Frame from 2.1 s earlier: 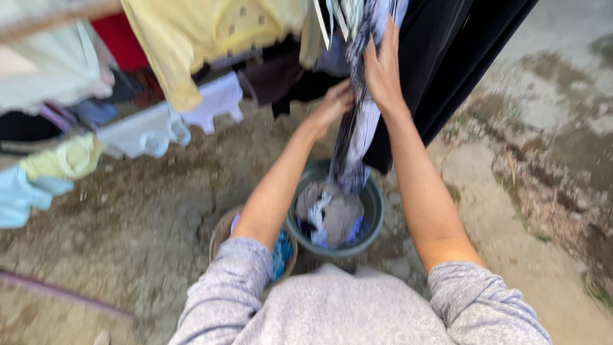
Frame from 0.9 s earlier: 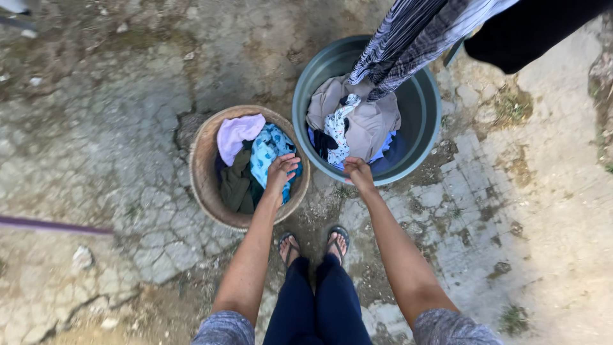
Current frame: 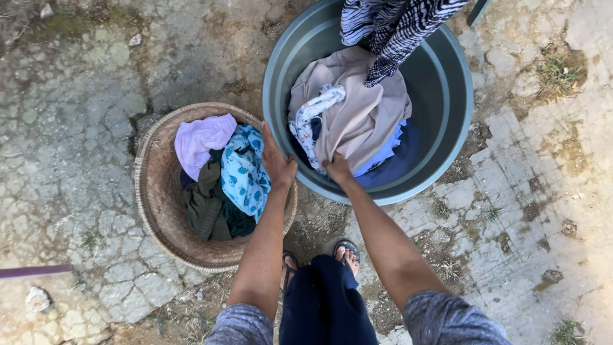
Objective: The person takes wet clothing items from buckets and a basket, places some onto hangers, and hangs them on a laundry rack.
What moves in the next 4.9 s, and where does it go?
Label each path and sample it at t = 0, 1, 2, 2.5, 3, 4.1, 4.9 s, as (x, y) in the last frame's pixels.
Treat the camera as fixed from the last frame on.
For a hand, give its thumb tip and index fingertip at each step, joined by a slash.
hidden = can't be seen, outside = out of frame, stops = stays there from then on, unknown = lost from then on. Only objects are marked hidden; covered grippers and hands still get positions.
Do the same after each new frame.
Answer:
beige trousers: (356, 110) (358, 73) (357, 78) (490, 29) outside hidden outside
small white patterned cloth: (308, 117) (320, 141) (296, 157) stops
left hand: (289, 157)/(263, 121) (338, 150)/(302, 98) (409, 98)/(426, 63) (335, 149)/(312, 103) outside unknown
right hand: (325, 161)/(326, 154) (412, 78)/(401, 57) (359, 112)/(383, 94) outside unknown

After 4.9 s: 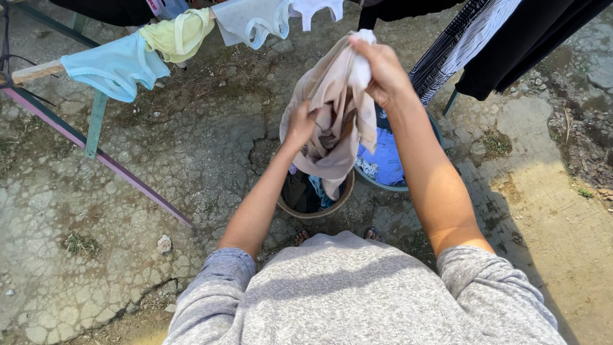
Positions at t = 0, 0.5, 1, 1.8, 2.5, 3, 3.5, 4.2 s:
beige trousers: (330, 110) (316, 145) (314, 125) (315, 152) (321, 141) (321, 148) (324, 160) (332, 133)
left hand: (319, 108)/(316, 100) (323, 87)/(330, 95) (286, 80)/(268, 86) (325, 94)/(320, 89) (299, 96)/(306, 114) (306, 107)/(315, 110) (330, 107)/(335, 111) (290, 101)/(286, 114)
right hand: (358, 40)/(350, 48) (331, 130)/(329, 121) (357, 96)/(363, 91) (323, 138)/(318, 129) (340, 91)/(339, 86) (348, 123)/(347, 113) (321, 147)/(316, 143) (377, 86)/(373, 87)

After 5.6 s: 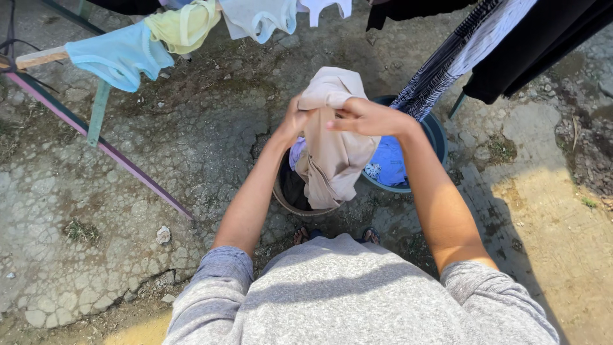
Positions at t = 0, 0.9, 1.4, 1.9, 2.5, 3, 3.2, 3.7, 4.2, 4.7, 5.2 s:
beige trousers: (333, 139) (310, 115) (299, 121) (326, 132) (331, 132) (323, 135) (332, 137) (339, 132) (322, 140) (326, 137) (332, 143)
left hand: (321, 107)/(323, 93) (250, 83)/(254, 73) (288, 79)/(289, 67) (318, 130)/(290, 101) (332, 96)/(343, 95) (305, 88)/(298, 81) (322, 98)/(303, 91) (320, 102)/(326, 101) (324, 92)/(331, 98) (303, 94)/(304, 110) (310, 92)/(314, 91)
right hand: (337, 117)/(333, 118) (399, 109)/(413, 112) (382, 118)/(400, 109) (353, 94)/(343, 92) (340, 130)/(342, 114) (350, 119)/(347, 124) (372, 82)/(365, 89) (377, 66)/(375, 82) (329, 134)/(328, 121) (351, 104)/(351, 105) (338, 148)/(346, 146)

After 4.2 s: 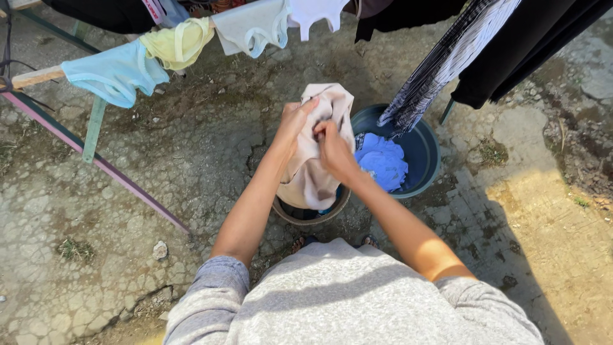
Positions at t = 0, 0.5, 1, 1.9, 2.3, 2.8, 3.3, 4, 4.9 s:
beige trousers: (316, 149) (320, 145) (326, 151) (308, 151) (319, 165) (318, 163) (321, 150) (315, 140) (308, 147)
left hand: (316, 102)/(323, 108) (296, 105)/(297, 120) (303, 102)/(307, 101) (294, 110)/(291, 116) (314, 103)/(324, 115) (321, 117)/(326, 116) (309, 120)/(312, 121) (284, 103)/(284, 112) (295, 105)/(299, 100)
right hand: (323, 142)/(321, 130) (343, 113)/(343, 114) (332, 155)/(339, 154) (334, 117)/(327, 113) (328, 116)/(328, 112) (330, 134)/(328, 134) (340, 121)/(333, 115) (401, 79)/(405, 67) (328, 135)/(324, 110)

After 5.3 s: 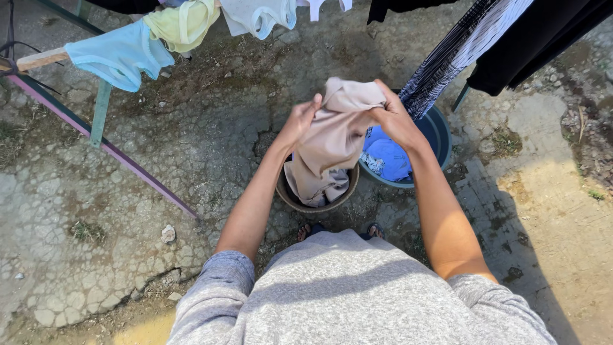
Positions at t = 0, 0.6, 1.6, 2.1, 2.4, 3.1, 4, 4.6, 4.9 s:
beige trousers: (330, 136) (315, 122) (320, 132) (327, 110) (320, 115) (333, 135) (393, 126) (455, 49) (495, 24)
left hand: (320, 100)/(324, 116) (344, 64)/(346, 61) (320, 59)/(325, 62) (313, 130)/(302, 109) (264, 104)/(264, 100) (294, 83)/(296, 80) (383, 45)/(393, 38) outside outside
right hand: (364, 106)/(361, 95) (316, 135)/(322, 134) (333, 136)/(338, 109) (374, 49)/(357, 56) (392, 75)/(394, 38) (379, 123)/(390, 76) (458, 67)/(465, 49) outside outside

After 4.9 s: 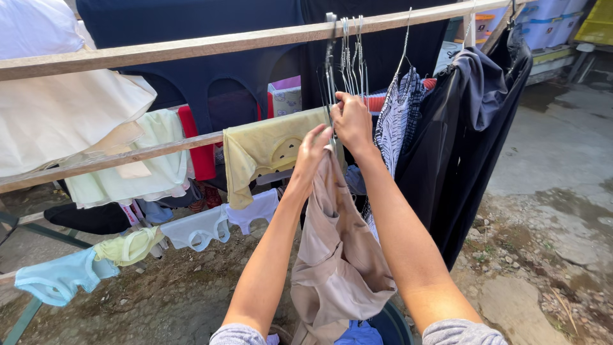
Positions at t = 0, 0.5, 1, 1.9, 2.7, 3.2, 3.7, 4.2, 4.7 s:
beige trousers: (335, 249) (324, 249) (313, 282) (273, 296) (275, 326) (281, 301) (280, 301) (290, 303) (297, 306)
black plastic hanger: (332, 91) (344, 89) (341, 192) (305, 282) (322, 255) (287, 248) (277, 234) (293, 248) (300, 250)
left hand: (328, 134)/(328, 130) (328, 128)/(330, 126) (310, 209)/(310, 194) (246, 229)/(250, 229) (265, 259)/(269, 271) (211, 242)/(222, 255) (201, 242)/(213, 254) (219, 249)/(228, 261) (228, 250)/(235, 263)
right hand: (335, 104)/(339, 95) (348, 110)/(353, 101) (336, 235)/(347, 222) (327, 270)/(325, 275) (343, 263)/(369, 258) (358, 292)/(359, 287) (377, 289)/(361, 279) (378, 275)/(375, 275) (381, 274)/(381, 276)

